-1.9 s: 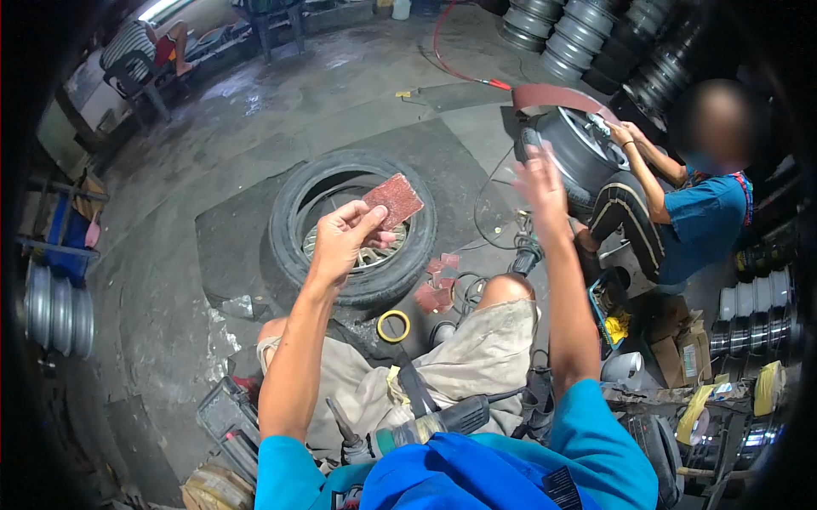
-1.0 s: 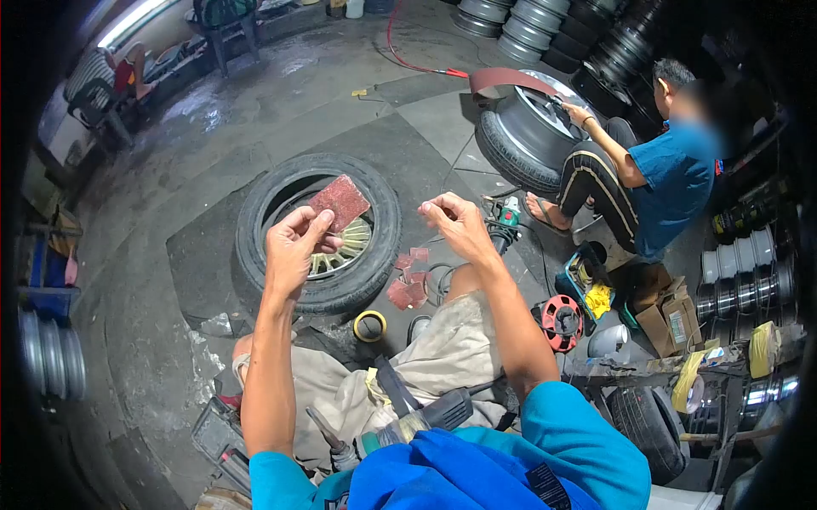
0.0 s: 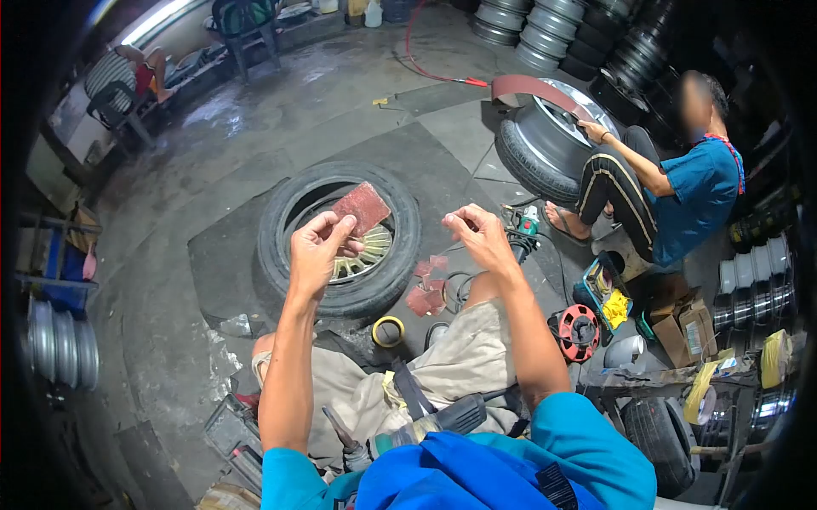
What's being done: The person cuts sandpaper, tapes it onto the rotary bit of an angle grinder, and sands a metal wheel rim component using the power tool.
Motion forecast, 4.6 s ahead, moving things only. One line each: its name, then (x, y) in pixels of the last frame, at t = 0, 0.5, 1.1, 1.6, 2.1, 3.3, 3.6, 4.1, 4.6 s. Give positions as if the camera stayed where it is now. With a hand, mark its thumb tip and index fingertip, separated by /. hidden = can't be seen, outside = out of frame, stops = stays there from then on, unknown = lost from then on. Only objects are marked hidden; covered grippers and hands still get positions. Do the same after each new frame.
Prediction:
small red sandpaper piece: (361, 208) (361, 211) (376, 217) (432, 256) (337, 196) (324, 201) (338, 205) (334, 207) (335, 212)
large metal scissors: hidden (645, 106) (592, 143) (489, 214) (301, 221) (351, 257) (351, 246) stops
left hand: (351, 219)/(352, 229) (350, 221)/(351, 233) (366, 227)/(366, 237) (417, 258)/(414, 266) (324, 207)/(334, 210) (314, 205)/(321, 198) (331, 207)/(337, 201) (332, 209)/(336, 198) (340, 213)/(348, 203)
right hand: (449, 219)/(447, 222) (487, 201)/(484, 202) (624, 168)/(627, 145) (464, 206)/(461, 197) (374, 220)/(379, 207) (360, 275)/(363, 259) (360, 260)/(362, 251) (359, 262)/(368, 257) (357, 267)/(368, 262)

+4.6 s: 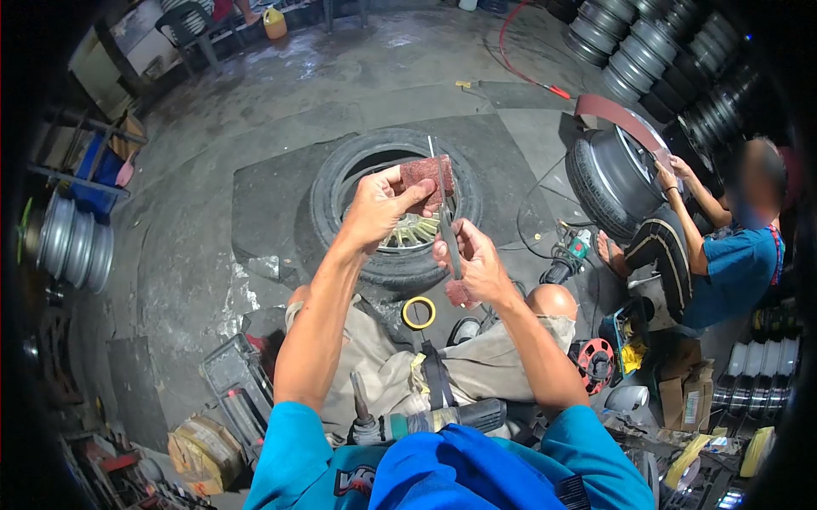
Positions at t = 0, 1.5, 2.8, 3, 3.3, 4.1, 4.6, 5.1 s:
small red sandpaper piece: (426, 182) (438, 211) (475, 234) (477, 235) (467, 230) (386, 234) (348, 268) (347, 285)
large metal scissors: (447, 222) (456, 224) (586, 225) (600, 213) (647, 217) (684, 234) (689, 219) (694, 205)
left hand: (434, 184)/(441, 177) (444, 204)/(450, 203) (481, 224)/(483, 230) (480, 229)/(479, 236) (468, 228)/(459, 241) (389, 234)/(384, 243) (348, 283)/(342, 289) (342, 299)/(340, 294)
right hand: (432, 244)/(442, 242) (438, 237)/(448, 238) (572, 226)/(567, 243) (591, 221)/(596, 233) (636, 227)/(643, 238) (681, 244)/(687, 245) (682, 247)/(689, 248) (692, 218)/(695, 216)

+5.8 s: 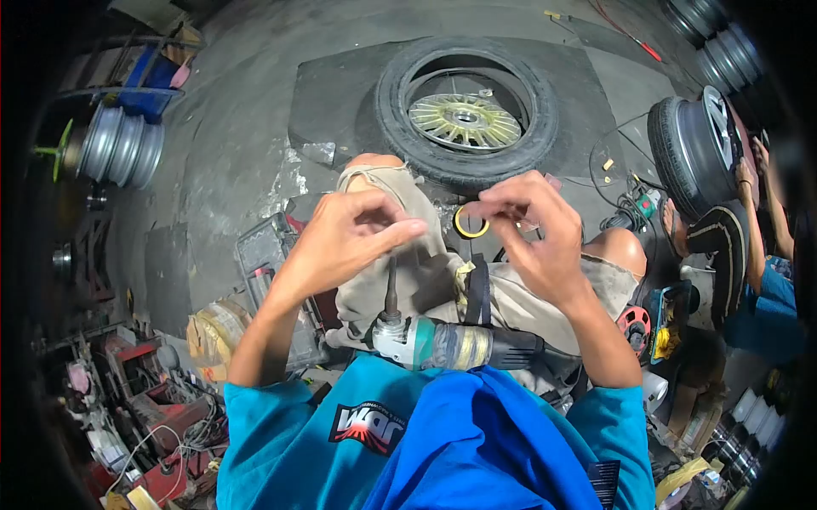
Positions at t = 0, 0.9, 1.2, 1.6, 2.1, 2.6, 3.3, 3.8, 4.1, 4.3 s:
small red sandpaper piece: (483, 209) (431, 241) (419, 247) (423, 256) (425, 258) (421, 257) stops
left hand: (422, 244)/(412, 247) (408, 288)/(396, 285) (402, 291)/(401, 285) (396, 276)/(404, 277) (403, 273)/(405, 275) (401, 276)/(400, 272) (403, 277)/(405, 276) (411, 274)/(409, 272) stops
right hand: (488, 225)/(487, 201) (428, 250)/(431, 239) (416, 259)/(419, 245) (420, 269)/(423, 256) (409, 270)/(419, 255) (400, 259)/(405, 256) (439, 275)/(455, 279) (436, 278)/(448, 277) stops

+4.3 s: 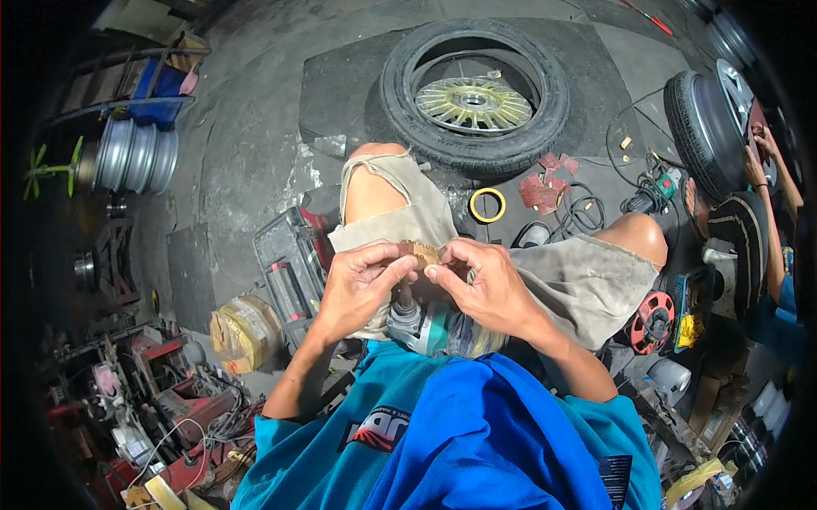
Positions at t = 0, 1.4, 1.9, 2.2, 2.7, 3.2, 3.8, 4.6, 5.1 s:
small red sandpaper piece: (420, 254) (419, 255) (424, 256) (419, 257) (423, 256) (416, 261) (408, 258) (410, 261) (401, 257)
left hand: (410, 262)/(416, 259) (410, 267)/(413, 265) (410, 269)/(413, 264) (414, 272)/(404, 272) (415, 270)/(408, 273) (420, 277)/(391, 273) (406, 273)/(403, 269) (408, 275)/(404, 272) (414, 266)/(406, 266)
right hand: (433, 270)/(446, 268) (431, 273)/(443, 270) (434, 274)/(444, 273) (432, 279)/(441, 274) (438, 275)/(444, 271) (414, 292)/(433, 282) (406, 282)/(423, 279) stops

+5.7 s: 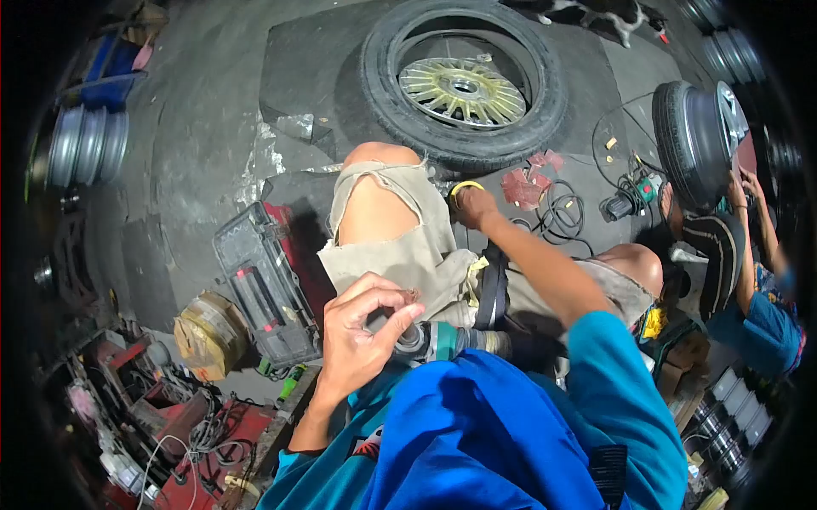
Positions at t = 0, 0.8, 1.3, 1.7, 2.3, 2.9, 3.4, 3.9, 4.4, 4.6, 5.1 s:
small red sandpaper piece: (411, 297) (406, 304) (405, 321) (407, 312) (409, 316) (410, 319) (408, 310) stops
yellow masking tape roll: (467, 196) (472, 233) (436, 276) (422, 285) (422, 282) (444, 337) (444, 331) stops
angle grinder with taped body and rotary bit: (470, 343) (463, 365) (459, 380) (460, 374) (461, 377) (467, 379) (469, 374) stops
left hand: (412, 309)/(404, 308) (408, 321)/(406, 316) (409, 343)/(412, 335) (410, 330)/(415, 322) (412, 336)/(415, 327) (413, 338)/(412, 330) (412, 330)/(415, 319) stops
right hand: (456, 214)/(464, 209) (487, 281)/(478, 267) (459, 310)/(450, 302) (439, 323)/(440, 304) (430, 289)/(423, 286) (434, 296)/(429, 313) (473, 300)/(435, 324) (461, 329)/(435, 328) (464, 342)/(435, 335) (458, 338)/(437, 338) (458, 321)/(434, 337)

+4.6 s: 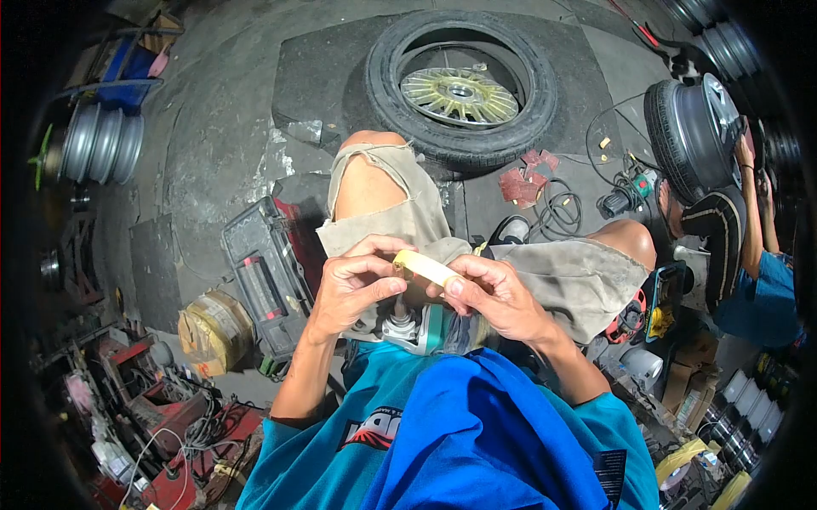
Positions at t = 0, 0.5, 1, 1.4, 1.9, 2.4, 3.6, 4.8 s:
yellow masking tape roll: (430, 277) (431, 277) (428, 273) (431, 276) (434, 301) (468, 272) (451, 271) (438, 276)
angle grinder with taped body and rotary bit: (461, 331) (458, 332) (459, 333) (459, 332) (458, 337) (461, 336) (449, 343) (451, 347)
right hand: (447, 284)/(428, 292) (447, 270)/(426, 293) (449, 268)/(434, 286) (454, 262)/(434, 285) (426, 299)/(391, 264) (471, 283)/(478, 257) (423, 309)/(441, 285) (427, 315)/(438, 301)

